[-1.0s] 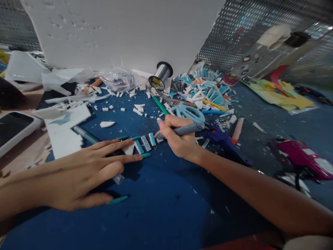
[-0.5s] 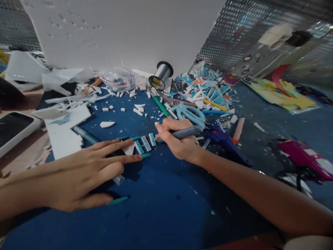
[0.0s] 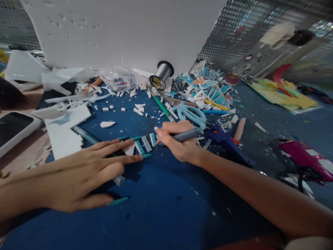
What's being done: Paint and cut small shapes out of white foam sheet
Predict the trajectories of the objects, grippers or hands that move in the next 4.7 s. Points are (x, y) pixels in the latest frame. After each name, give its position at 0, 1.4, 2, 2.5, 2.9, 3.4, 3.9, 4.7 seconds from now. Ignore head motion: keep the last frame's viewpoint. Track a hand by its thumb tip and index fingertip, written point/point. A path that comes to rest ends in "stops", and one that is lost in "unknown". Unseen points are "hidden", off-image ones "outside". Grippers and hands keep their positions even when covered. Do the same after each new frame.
grey marker pen: (182, 136) (178, 132) (183, 125) (186, 124) (186, 126) (181, 124) (186, 123) (186, 124)
right hand: (158, 129)/(175, 147) (158, 122)/(174, 139) (161, 117)/(178, 133) (165, 117)/(182, 131) (163, 119)/(182, 133) (161, 117)/(179, 132) (163, 116)/(181, 130) (162, 120)/(183, 132)

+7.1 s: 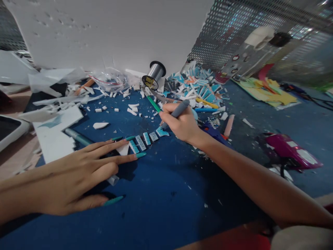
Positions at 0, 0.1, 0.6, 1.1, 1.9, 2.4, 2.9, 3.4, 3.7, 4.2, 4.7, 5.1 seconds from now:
left hand: (107, 195)/(122, 173) (107, 195)/(123, 172) (107, 195)/(125, 171) (110, 195)/(121, 175) (108, 195)/(116, 177) (107, 196)/(121, 175) (106, 196)/(120, 175) (106, 194)/(124, 172) (108, 195)/(117, 176) (108, 194)/(116, 176) (107, 196)/(118, 174) (108, 196)/(121, 173)

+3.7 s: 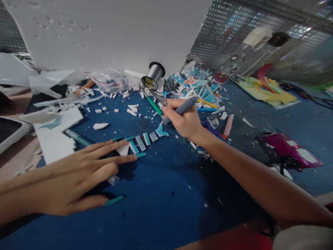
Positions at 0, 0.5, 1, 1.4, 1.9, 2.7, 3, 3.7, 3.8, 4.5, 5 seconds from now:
grey marker pen: (181, 110) (175, 110) (175, 110) (174, 113) (176, 116) (174, 118) (178, 116) (179, 116) (179, 117) (178, 117) (181, 116)
left hand: (108, 196)/(117, 177) (108, 194)/(116, 176) (107, 196)/(118, 174) (108, 196)/(122, 173) (107, 196)/(119, 176) (107, 195)/(123, 174) stops
right hand: (163, 108)/(176, 120) (160, 110)/(173, 120) (161, 109)/(173, 119) (158, 111)/(173, 121) (158, 117)/(177, 123) (157, 121)/(175, 127) (160, 119)/(180, 125) (160, 119)/(182, 123) (160, 121)/(180, 124) (160, 122)/(182, 124) (161, 120)/(183, 125)

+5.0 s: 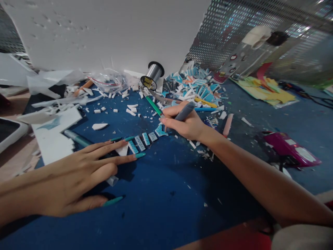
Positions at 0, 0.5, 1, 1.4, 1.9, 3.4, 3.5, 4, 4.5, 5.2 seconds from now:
grey marker pen: (181, 116) (178, 116) (182, 115) (189, 109) (153, 153) (126, 201) (127, 198) (139, 194) (123, 159) (133, 134)
clear marker cap: (112, 181) (112, 181) (112, 181) (112, 181) (106, 164) hidden hidden (107, 169) (116, 151) (124, 123)
blue and white segmented foam fish: (139, 143) (139, 143) (139, 143) (139, 143) (139, 143) (139, 143) (139, 143) (139, 143) (142, 138) (117, 100)
left hand: (106, 197)/(123, 171) (106, 196)/(121, 173) (106, 195)/(122, 173) (107, 195)/(118, 176) (107, 173)/(105, 167) (86, 231)/(89, 221) (90, 226)/(92, 219) (103, 162)/(98, 140) (120, 136)/(120, 118) (99, 93)/(100, 81)
right hand: (160, 120)/(182, 125) (159, 119)/(179, 126) (158, 116)/(179, 126) (159, 98)/(174, 116) (142, 135)/(124, 156) (130, 241)/(144, 227) (133, 236)/(141, 228) (126, 239)/(140, 211) (120, 189)/(124, 181) (128, 156)/(128, 147)

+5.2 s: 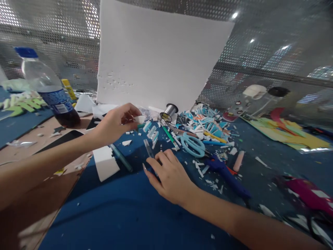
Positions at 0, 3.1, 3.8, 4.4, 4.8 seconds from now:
dark blue hot glue gun: (221, 169) hidden (249, 154) (223, 145) (242, 152)
white foam sheet with blue paint mark: (106, 161) (106, 161) (116, 150) (124, 154) (126, 154)
teal marker pen: (121, 157) (121, 157) (121, 157) (141, 165) (144, 163)
left hand: (139, 125)/(140, 118) (82, 165)/(79, 140) (136, 183)/(141, 157) (131, 187)/(143, 163) (131, 190)/(143, 165)

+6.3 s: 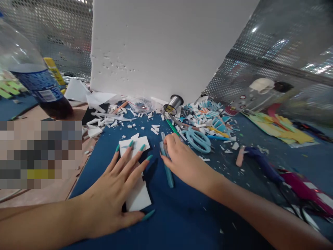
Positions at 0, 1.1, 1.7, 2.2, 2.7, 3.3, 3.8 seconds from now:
grey marker pen: (166, 145) (163, 131) stops
clear marker cap: (163, 136) (161, 127) stops
white foam sheet with blue paint mark: (136, 174) (144, 197) stops
teal marker pen: (167, 166) (169, 149) stops
green-handled knife: (172, 128) (181, 106) (178, 132) (170, 129) (177, 134) (176, 140) (155, 170)
left hand: (143, 208)/(151, 161) (143, 219)/(160, 180) unknown
right hand: (164, 153)/(162, 149) (178, 118)/(179, 117) (168, 128)/(170, 146) (163, 137)/(160, 136) (172, 138)/(173, 140) (176, 150)/(171, 132) (180, 167)/(152, 166)

